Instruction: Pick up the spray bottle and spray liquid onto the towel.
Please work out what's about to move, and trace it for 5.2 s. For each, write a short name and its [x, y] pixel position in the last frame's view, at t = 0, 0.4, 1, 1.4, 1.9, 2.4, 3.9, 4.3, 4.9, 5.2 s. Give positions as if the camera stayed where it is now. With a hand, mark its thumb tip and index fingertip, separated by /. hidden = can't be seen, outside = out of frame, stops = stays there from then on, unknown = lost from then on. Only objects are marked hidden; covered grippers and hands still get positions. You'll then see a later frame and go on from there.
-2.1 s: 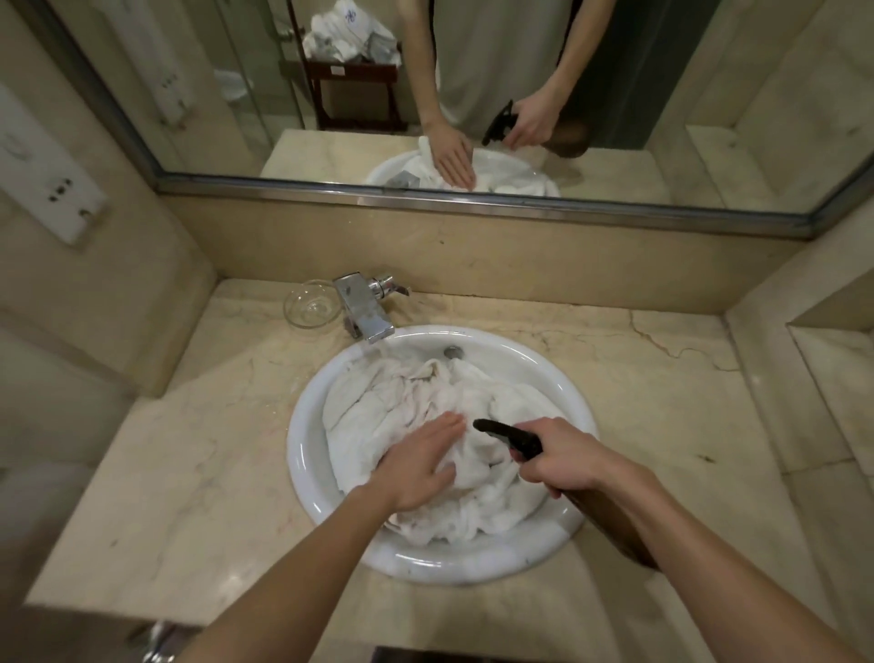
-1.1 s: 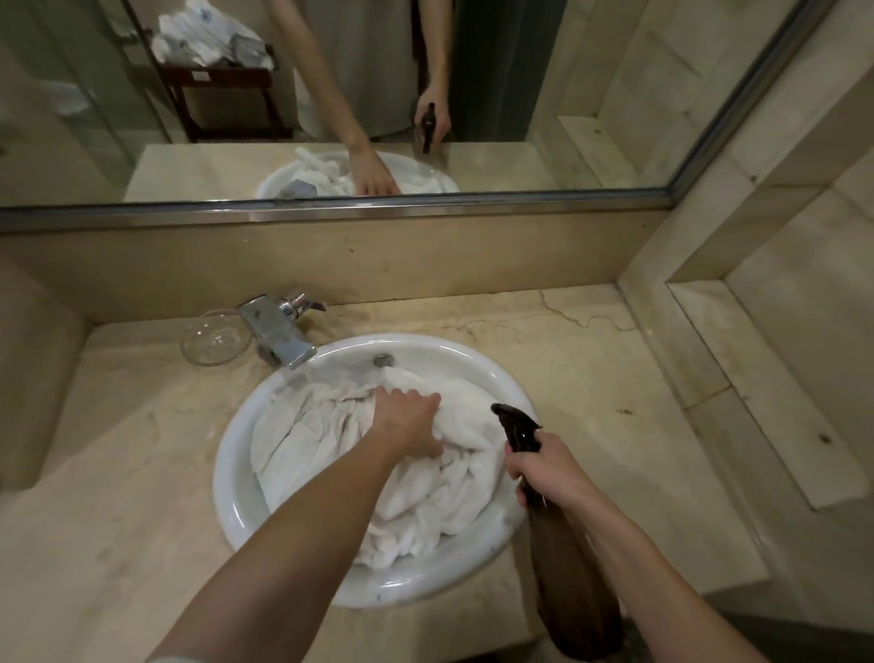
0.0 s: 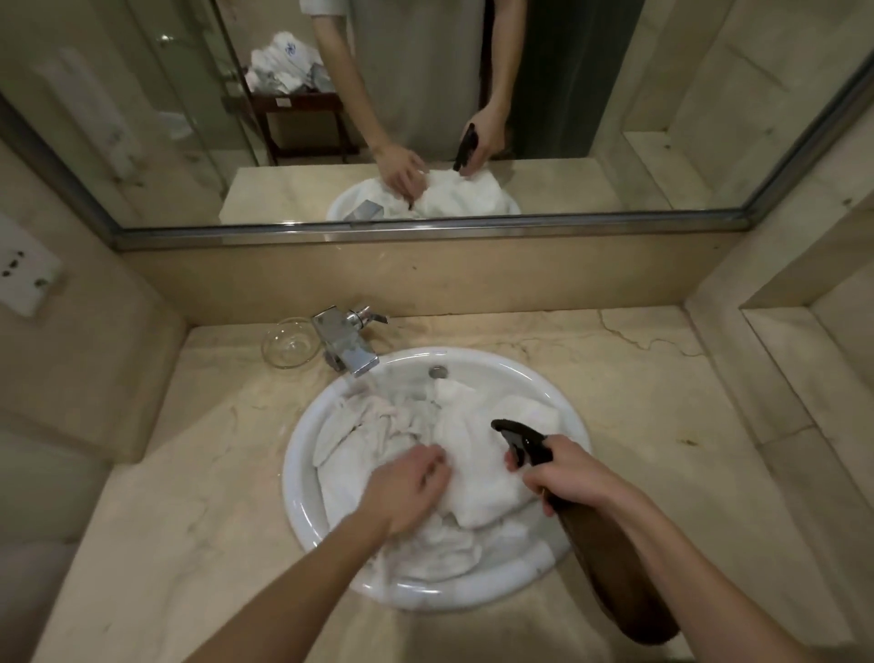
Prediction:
white towel: [434, 472] [439, 477] [438, 491] [450, 481] [443, 482] [446, 477] [438, 473] [436, 472] [441, 476] [443, 482]
brown spray bottle with black trigger: [598, 536] [552, 518] [557, 498] [590, 467] [592, 495] [590, 526] [552, 553] [561, 565] [545, 561] [564, 537]
left hand: [451, 469]/[444, 466] [461, 471]/[438, 404] [452, 434]/[426, 447] [437, 422]/[406, 443] [454, 477]/[433, 423] [444, 464]/[424, 460] [423, 451]/[412, 441] [425, 446]/[411, 443] [449, 463]/[405, 429] [430, 443]/[417, 432]
right hand: [535, 489]/[517, 476] [466, 458]/[473, 444] [501, 443]/[480, 426] [559, 422]/[530, 383] [542, 449]/[516, 425] [528, 476]/[522, 471] [461, 486]/[482, 481] [507, 451]/[511, 490] [467, 443]/[474, 484] [473, 426]/[481, 467]

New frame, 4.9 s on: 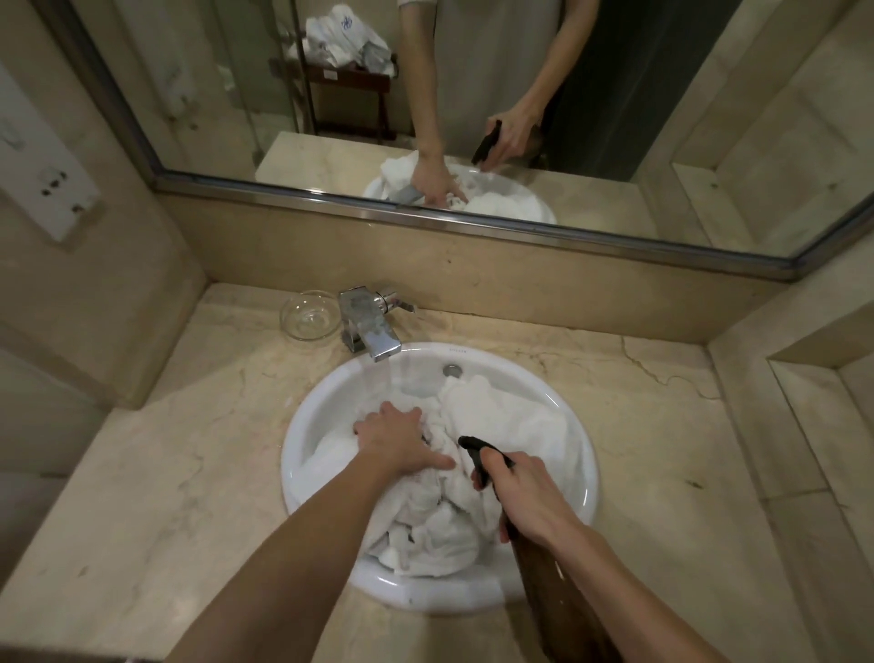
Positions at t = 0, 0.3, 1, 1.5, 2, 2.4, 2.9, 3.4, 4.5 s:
white towel: [444, 476] [448, 482] [445, 469] [437, 479] [438, 472] [439, 467] [441, 465] [457, 432] [440, 459]
brown spray bottle with black trigger: [549, 581] [573, 561] [603, 551] [531, 521] [558, 524] [615, 548] [637, 520] [604, 444] [620, 344]
left hand: [455, 464]/[412, 422] [440, 441]/[429, 427] [418, 432]/[389, 394] [424, 436]/[402, 434] [424, 440]/[404, 429] [471, 434]/[458, 397] [491, 473]/[471, 402] [457, 395]/[465, 353] [504, 457]/[484, 397]
right hand: [485, 448]/[484, 490] [496, 431]/[495, 474] [519, 440]/[524, 477] [444, 424]/[463, 465] [470, 415]/[494, 458] [540, 422]/[545, 465] [589, 409]/[586, 440] [583, 360]/[581, 385] [637, 290]/[631, 293]

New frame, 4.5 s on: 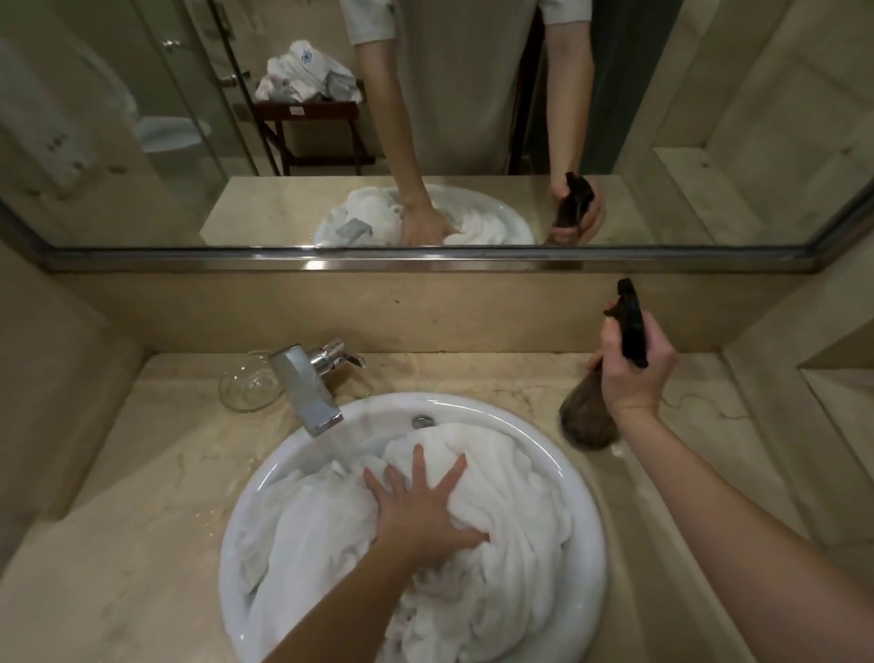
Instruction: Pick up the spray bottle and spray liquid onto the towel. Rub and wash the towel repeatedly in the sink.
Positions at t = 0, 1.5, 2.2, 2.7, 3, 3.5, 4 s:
white towel: [410, 540] [414, 544] [372, 551] [412, 552] [399, 546] [409, 547] [370, 549]
brown spray bottle with black trigger: [604, 383] [623, 394] stops
left hand: [485, 529]/[458, 452] [403, 480]/[363, 465] [334, 487]/[310, 506] [367, 485]/[356, 464] [357, 496]/[358, 465] [367, 467]/[372, 477] [329, 505]/[325, 506]
right hand: [614, 314]/[609, 319] [404, 481]/[411, 440] [412, 433]/[398, 432] [423, 465]/[451, 458] [409, 475]/[434, 445] [423, 462]/[424, 457] [408, 445]/[409, 502]

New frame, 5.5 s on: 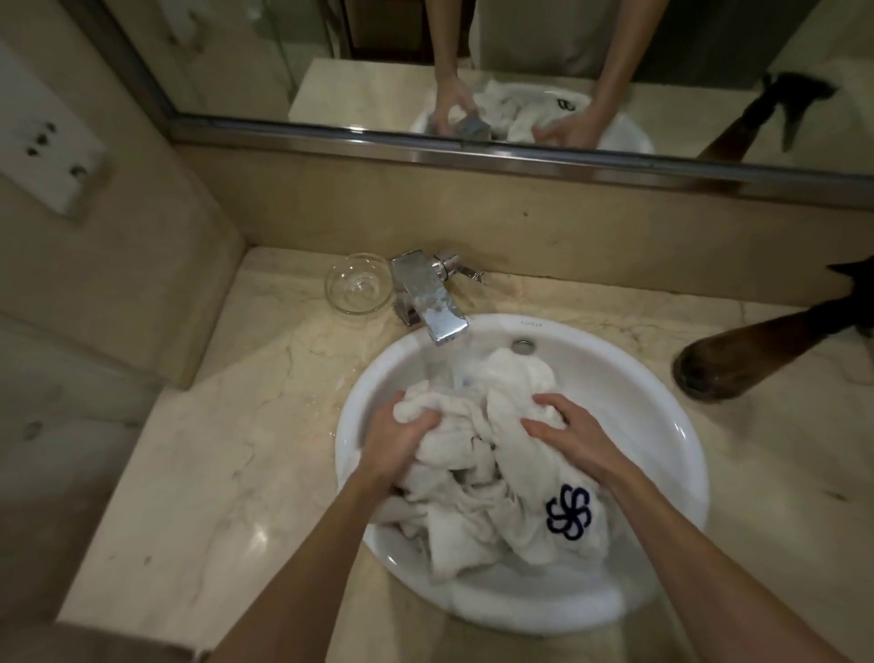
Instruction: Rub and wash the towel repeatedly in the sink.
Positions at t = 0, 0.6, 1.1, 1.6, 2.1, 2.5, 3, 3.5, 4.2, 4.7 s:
white towel: [489, 462] [482, 460] [482, 472] [483, 468] [481, 466] [480, 480] [481, 477] [468, 480] [473, 476] [478, 469]
left hand: [440, 415]/[430, 403] [445, 384]/[450, 389] [462, 386]/[445, 394] [464, 381]/[437, 370] [472, 377]/[451, 341] [492, 401]/[492, 387] [495, 396]/[490, 387] [460, 404]/[465, 389] [461, 405]/[439, 379] [436, 420]/[418, 431]
right hand: [522, 423]/[526, 404] [480, 409]/[463, 386] [499, 405]/[506, 363] [482, 399]/[501, 356] [533, 354]/[512, 357] [536, 356]/[523, 363] [535, 375]/[522, 363] [485, 457]/[481, 385] [461, 399]/[459, 369] [412, 407]/[456, 349]

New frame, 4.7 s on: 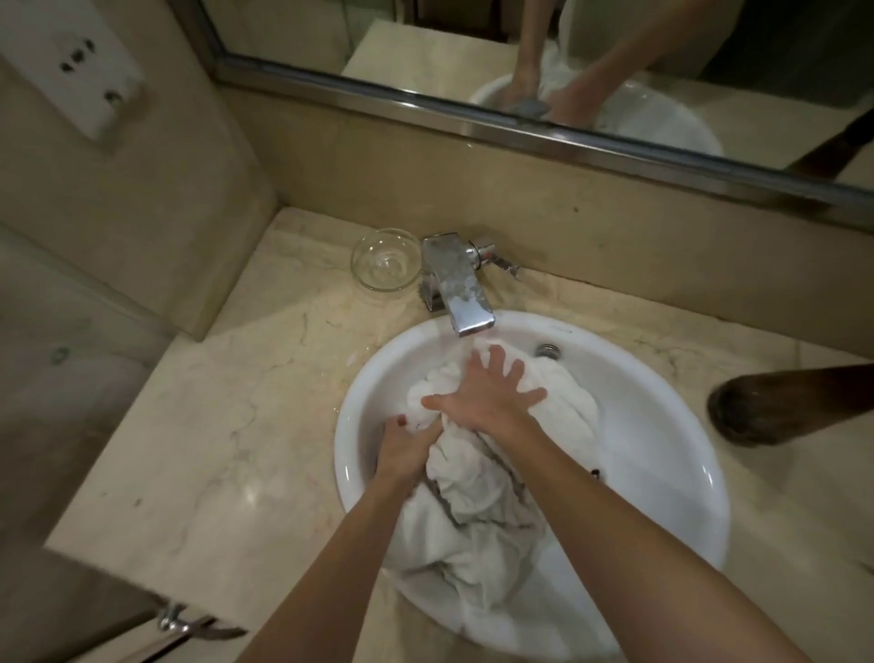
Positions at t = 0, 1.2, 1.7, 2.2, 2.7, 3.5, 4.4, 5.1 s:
white towel: [481, 472] [538, 481] [517, 493] [513, 499] [507, 490] [506, 506] [495, 469] [498, 482]
left hand: [445, 414]/[424, 421] [502, 420]/[454, 391] [490, 468]/[489, 439] [473, 436]/[436, 374] [513, 389]/[495, 378] [460, 410]/[451, 432] [517, 370]/[506, 357] [504, 455]/[473, 397]
right hand: [422, 395]/[477, 342] [627, 477]/[643, 479] [545, 435]/[560, 413] [561, 453]/[607, 407] [515, 402]/[527, 375] [501, 402]/[490, 411] [520, 385]/[528, 369] [517, 470]/[573, 441]

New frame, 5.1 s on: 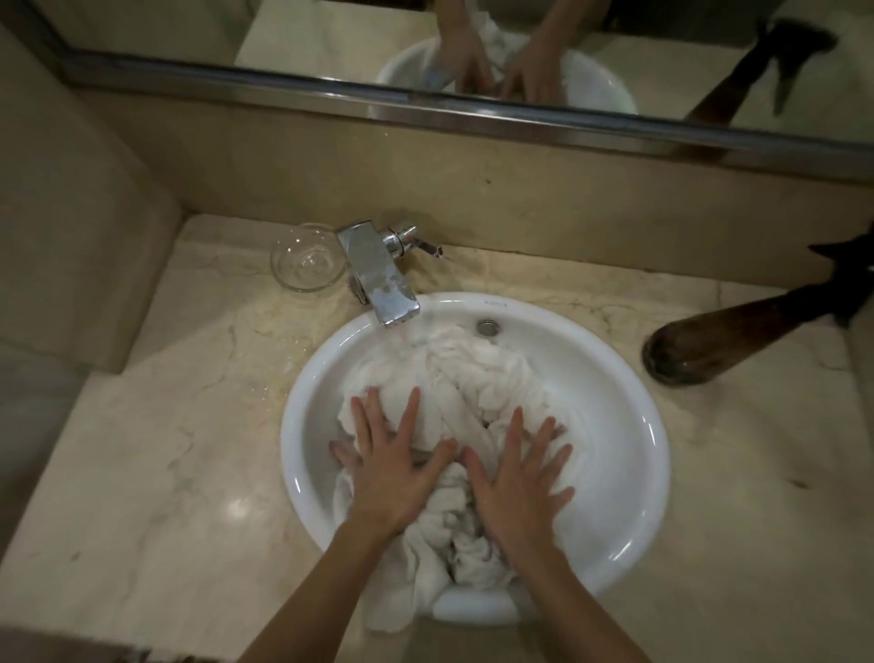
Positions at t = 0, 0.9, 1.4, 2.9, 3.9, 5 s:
white towel: [451, 465] [455, 449] [464, 453] [425, 495] [457, 460] [454, 469]
left hand: [450, 439]/[416, 386] [446, 424]/[406, 374] [456, 483]/[404, 461] [387, 449]/[345, 416] [441, 384]/[445, 347] [431, 396]/[419, 389]
right hand: [469, 450]/[520, 412] [478, 412]/[514, 382] [516, 537]/[516, 538] [470, 417]/[497, 441] [465, 387]/[463, 354] [473, 401]/[513, 390]

